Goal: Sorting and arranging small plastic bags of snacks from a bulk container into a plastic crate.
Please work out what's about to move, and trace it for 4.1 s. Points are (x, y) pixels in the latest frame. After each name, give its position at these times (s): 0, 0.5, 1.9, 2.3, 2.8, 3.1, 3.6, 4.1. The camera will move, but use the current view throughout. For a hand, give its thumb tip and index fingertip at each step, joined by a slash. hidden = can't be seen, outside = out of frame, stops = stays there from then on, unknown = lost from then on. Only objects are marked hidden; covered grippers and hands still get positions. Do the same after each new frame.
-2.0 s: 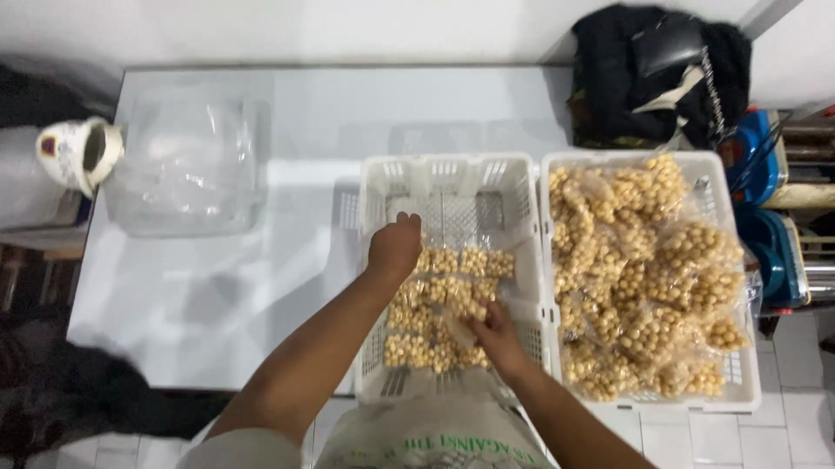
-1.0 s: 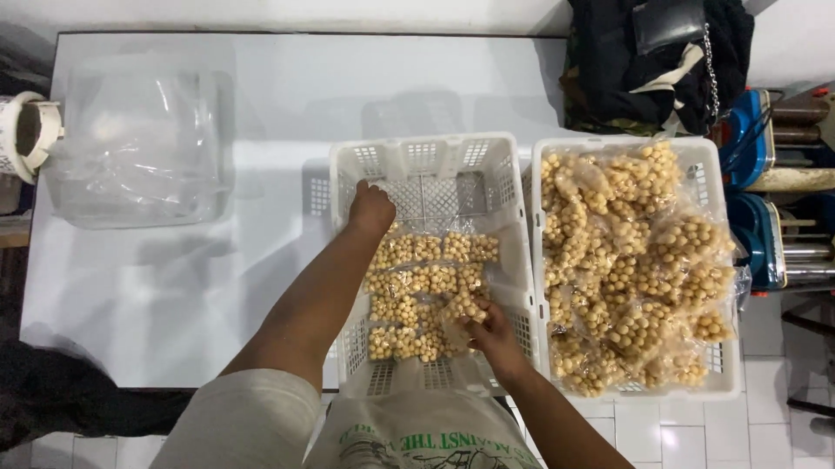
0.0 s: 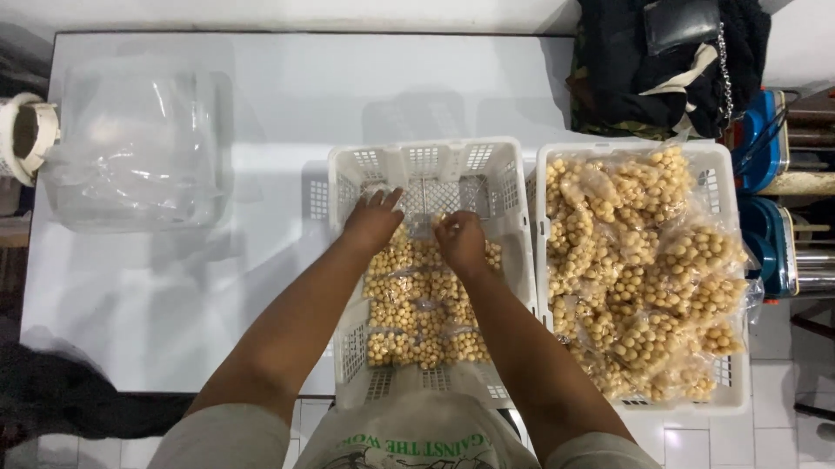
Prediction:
small bag of snack balls: (438, 223) (421, 218) (427, 226) stops
small bag of snack balls: hidden hidden (567, 280) (472, 249) (457, 224) stops
small bag of snack balls: hidden hidden (577, 256) (512, 304) (478, 307) (469, 238) (481, 230) (481, 230)
left hand: (380, 240)/(398, 219) (395, 241)/(396, 219) (504, 307)/(503, 275) (452, 250)/(465, 226) (436, 244)/(447, 237) (437, 237)/(440, 234) (457, 260)/(462, 232) (468, 278)/(482, 253)
right hand: (436, 229)/(440, 225) (441, 241)/(433, 232) (573, 290)/(578, 254) (511, 319)/(507, 276) (496, 318)/(486, 292) (478, 229)/(484, 224) (497, 264)/(498, 247) (611, 265)/(623, 237)

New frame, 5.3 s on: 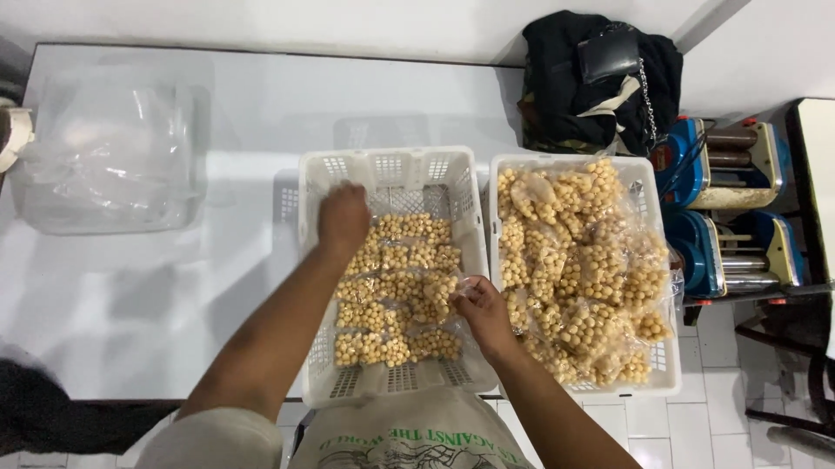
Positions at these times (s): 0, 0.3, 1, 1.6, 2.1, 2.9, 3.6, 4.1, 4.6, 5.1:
small bag of snack balls: (441, 293) (438, 270) (358, 204) stops
small bag of snack balls: hidden hidden hidden hidden (444, 246) (385, 195) stops
small bag of snack balls: hidden hidden hidden hidden (485, 263) (460, 284) (421, 210) (427, 197) stops
small bag of snack balls: hidden hidden hidden hidden (491, 260) (467, 284) (477, 283) (475, 292) (459, 279) (400, 225)
small bag of snack balls: hidden hidden hidden hidden (493, 269) (469, 294) (475, 293) (474, 301) (462, 298) (458, 307)
left hand: (364, 216)/(357, 200) (431, 290)/(429, 273) (390, 258)/(391, 240) (387, 292)/(394, 280) (447, 267)/(439, 243) (450, 297)/(448, 276) (409, 215)/(410, 211) (373, 209)/(370, 198) (451, 259)/(449, 274) (403, 231)/(395, 240)
right hand: (450, 296)/(458, 283) (443, 285)/(454, 254) (524, 232)/(557, 190) (541, 201)/(567, 183) (497, 262)/(491, 237) (476, 283)/(464, 257) (483, 276)/(470, 270) (483, 289)/(474, 280) (461, 288)/(463, 270) (452, 296)/(455, 281)

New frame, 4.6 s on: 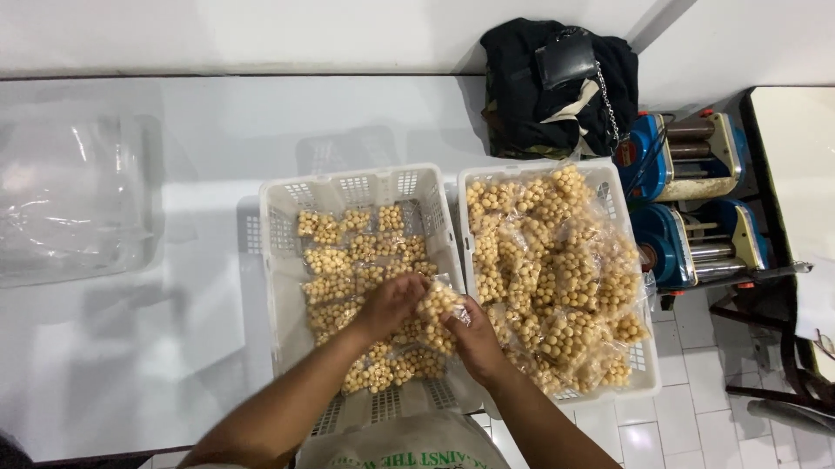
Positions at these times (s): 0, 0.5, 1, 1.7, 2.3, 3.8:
small bag of snack balls: (437, 304) (374, 250) (388, 221) stops
small bag of snack balls: (441, 326) (434, 341) (441, 343) (353, 415) (326, 419) outside
left hand: (426, 287)/(426, 301) (376, 257)/(369, 267) (385, 252)/(377, 235) (364, 361)/(365, 332) (332, 365)/(340, 359) (378, 386)/(380, 370)
right hand: (439, 315)/(441, 294) (432, 324)/(433, 307) (430, 327)/(430, 310) (411, 358)/(408, 339) (386, 377)/(381, 352) (558, 337)/(600, 328)

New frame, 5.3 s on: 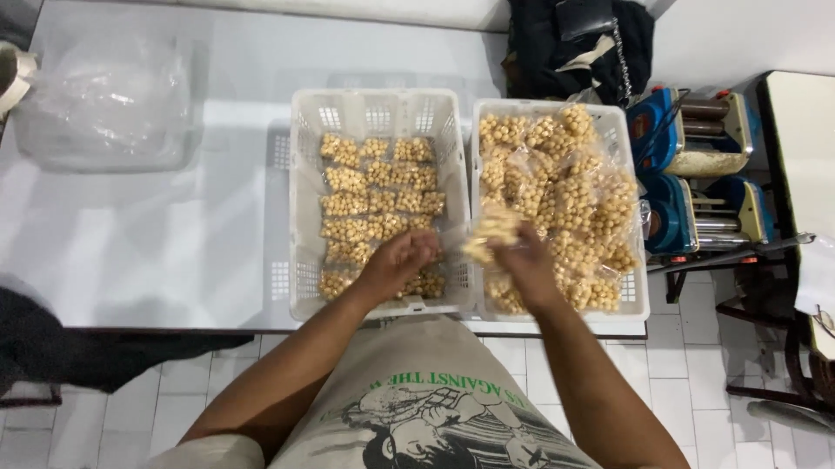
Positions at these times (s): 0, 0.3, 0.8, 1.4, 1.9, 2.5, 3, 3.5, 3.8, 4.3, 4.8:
small bag of snack balls: (492, 234) (418, 239) (411, 247) (432, 269) (426, 274) (422, 281) (407, 284) (417, 283) (406, 285) (425, 287) (425, 287)
left hand: (426, 251)/(432, 235) (404, 245)/(401, 231) (389, 249)/(388, 243) (395, 276)/(395, 280) (420, 274)/(421, 254) (403, 290)/(397, 286) (382, 291)/(380, 286) (402, 290)/(400, 289) (379, 295)/(381, 293) (412, 292)/(418, 290) (405, 284)/(412, 279)
right hand: (485, 240)/(505, 228) (413, 258)/(422, 234) (420, 268)/(427, 254) (460, 277)/(458, 259) (441, 281)/(440, 261) (442, 276)/(436, 260) (435, 282)/(433, 279) (438, 281)/(437, 280) (437, 288)/(437, 293) (497, 249)/(490, 233) (563, 200)/(611, 199)

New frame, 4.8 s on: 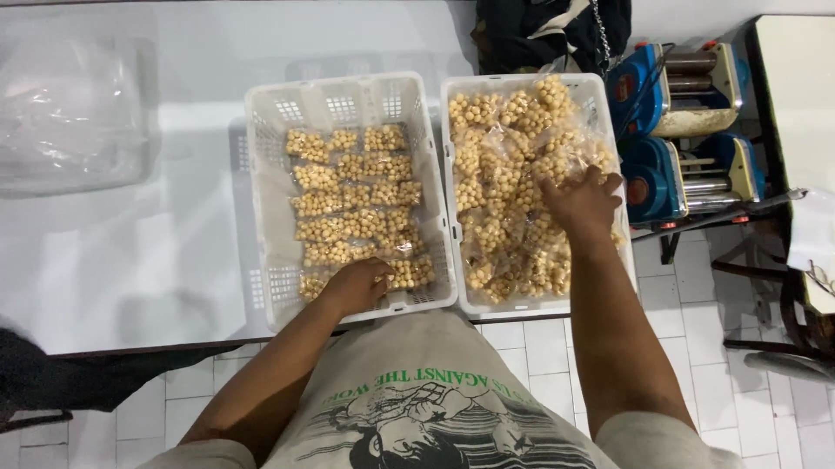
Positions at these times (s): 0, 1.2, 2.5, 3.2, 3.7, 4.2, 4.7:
small bag of snack balls: (564, 167) (459, 194) (391, 234) (358, 243) (369, 247) (380, 249) (402, 248)
left hand: (384, 280)/(392, 274) (322, 237)/(327, 212) (316, 254)/(316, 261) (336, 229)/(337, 226) (347, 242)/(349, 229) (352, 236)/(360, 224) (365, 250)/(373, 234)
right hand: (539, 181)/(590, 174) (438, 210)/(449, 187) (378, 257)/(381, 253) (370, 265)/(374, 260) (377, 257)/(380, 250) (395, 246)/(393, 243) (421, 229)/(417, 247)

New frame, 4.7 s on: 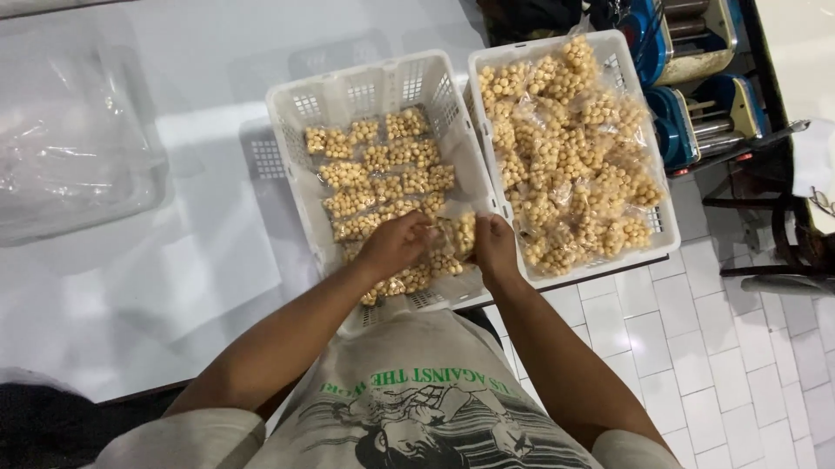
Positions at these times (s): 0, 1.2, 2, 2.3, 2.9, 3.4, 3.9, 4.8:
small bag of snack balls: (455, 234) (430, 229) (447, 229) (456, 229) (456, 229) (456, 229) (456, 229) hidden
small bag of snack balls: hidden hidden hidden hidden (612, 191) (612, 191) (600, 197) (491, 213)
left hand: (429, 243)/(431, 225) (412, 251)/(411, 217) (442, 267)/(440, 236) (453, 261)/(436, 241) (473, 254)/(459, 242) (481, 255)/(468, 242) (479, 258)/(472, 243) (458, 219)/(454, 206)
right hand: (480, 213)/(477, 232) (462, 225)/(460, 220) (469, 246)/(461, 227) (603, 202)/(621, 174) (591, 214)/(606, 170) (591, 220)/(600, 177) (588, 218)/(588, 181) (508, 193)/(468, 194)

